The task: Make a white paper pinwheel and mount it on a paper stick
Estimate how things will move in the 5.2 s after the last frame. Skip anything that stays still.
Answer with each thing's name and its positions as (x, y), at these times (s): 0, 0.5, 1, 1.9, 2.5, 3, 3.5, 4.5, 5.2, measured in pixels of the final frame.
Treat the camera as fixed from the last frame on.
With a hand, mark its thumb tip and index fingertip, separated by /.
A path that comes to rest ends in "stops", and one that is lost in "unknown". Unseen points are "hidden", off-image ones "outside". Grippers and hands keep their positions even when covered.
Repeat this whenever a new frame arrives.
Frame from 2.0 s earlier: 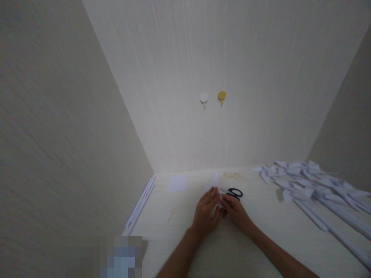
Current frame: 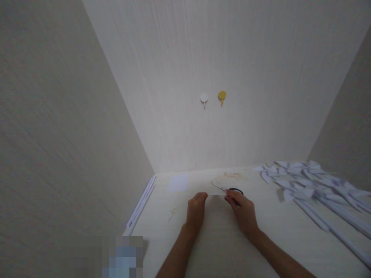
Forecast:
white paper square: (216, 196) (218, 199) (212, 191) (212, 188) (209, 190) (219, 196) (216, 199) (218, 192) (208, 191)
left hand: (207, 198)/(211, 196) (213, 203)/(217, 199) (197, 195)/(200, 192) unknown
right hand: (227, 197)/(224, 194) (225, 200)/(219, 199) (231, 192)/(230, 193) (223, 194)/(221, 201) (223, 196)/(222, 205) (222, 198)/(229, 206) (219, 203)/(228, 210) (222, 198)/(229, 196) (233, 196)/(232, 193)

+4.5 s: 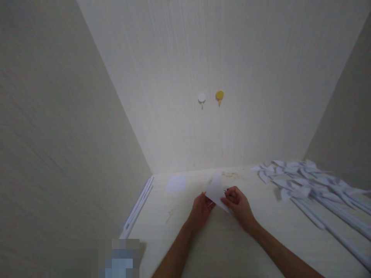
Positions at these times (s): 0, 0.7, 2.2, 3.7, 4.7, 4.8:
white paper square: (217, 192) (207, 191) (211, 188) (213, 192) stops
black-handled scissors: (227, 191) (228, 193) (239, 224) (239, 227) stops
left hand: (205, 192)/(214, 193) (210, 195)/(210, 196) (212, 197)/(213, 197) (215, 198)/(217, 198) stops
right hand: (221, 199)/(228, 197) (231, 196)/(231, 193) (240, 229)/(252, 243) (238, 235)/(253, 245) stops

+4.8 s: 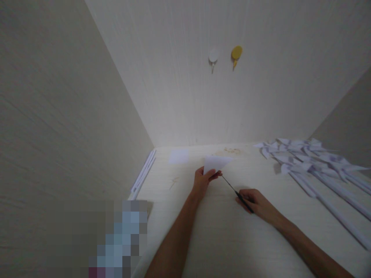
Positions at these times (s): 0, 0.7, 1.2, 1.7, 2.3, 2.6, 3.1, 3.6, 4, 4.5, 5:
white paper square: (213, 163) (213, 163) (209, 161) (210, 160) (223, 171) (223, 173) (223, 176) (220, 173) stops
black-handled scissors: (237, 192) (236, 192) (241, 175) (236, 169) stops
left hand: (216, 170)/(218, 170) (214, 169)/(216, 168) (211, 166)/(212, 167) (211, 167)/(213, 167) (220, 175)/(221, 179) (226, 182)/(224, 180) (217, 171)/(219, 178) (217, 173)/(218, 171) (220, 176)/(218, 171) (220, 174)/(217, 170) (220, 173)/(216, 169)
right hand: (234, 199)/(247, 205) (235, 200)/(246, 205) (245, 181)/(248, 184) (245, 175)/(242, 178) (235, 165)/(230, 172) (233, 168)/(232, 173) (232, 173)/(227, 167) (228, 169)/(227, 168) (227, 170)/(225, 168) (228, 170)/(225, 168) (227, 171)/(223, 171)

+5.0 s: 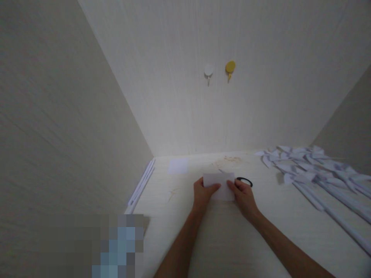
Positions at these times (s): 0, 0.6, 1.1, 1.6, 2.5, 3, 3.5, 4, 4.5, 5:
white paper square: (219, 187) (221, 187) (220, 189) (224, 186) (214, 176) (210, 174) (210, 168) (210, 160) stops
black-handled scissors: (237, 179) (237, 179) (237, 179) (237, 179) (234, 182) (240, 183) (239, 187) (237, 196) (236, 198) (235, 199)
left hand: (220, 184)/(216, 180) (220, 185)/(217, 180) (220, 186)/(218, 180) (217, 182)/(214, 176) (210, 177)/(213, 185) (206, 174)/(211, 192) (214, 177)/(216, 180) (214, 170)/(215, 170) (215, 169)/(217, 170) (216, 170)/(219, 173)
right hand: (228, 182)/(224, 182) (227, 182)/(224, 183) (226, 184)/(224, 182) (233, 178)/(233, 182) (238, 184)/(240, 184) (247, 187)/(249, 189) (241, 196)/(237, 198) (239, 206)/(243, 217) (237, 207)/(244, 218) (235, 209)/(243, 219)

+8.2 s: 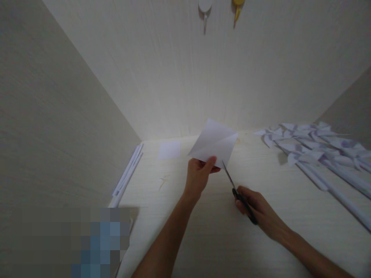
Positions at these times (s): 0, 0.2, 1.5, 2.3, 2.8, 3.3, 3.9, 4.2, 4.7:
white paper square: (214, 144) (214, 144) (213, 145) (219, 148) (220, 148) (224, 151) stops
left hand: (218, 157)/(218, 157) (217, 157)/(219, 158) (217, 156)/(218, 159) (223, 161)/(225, 163) (224, 162)/(224, 163) (227, 165)/(227, 163) stops

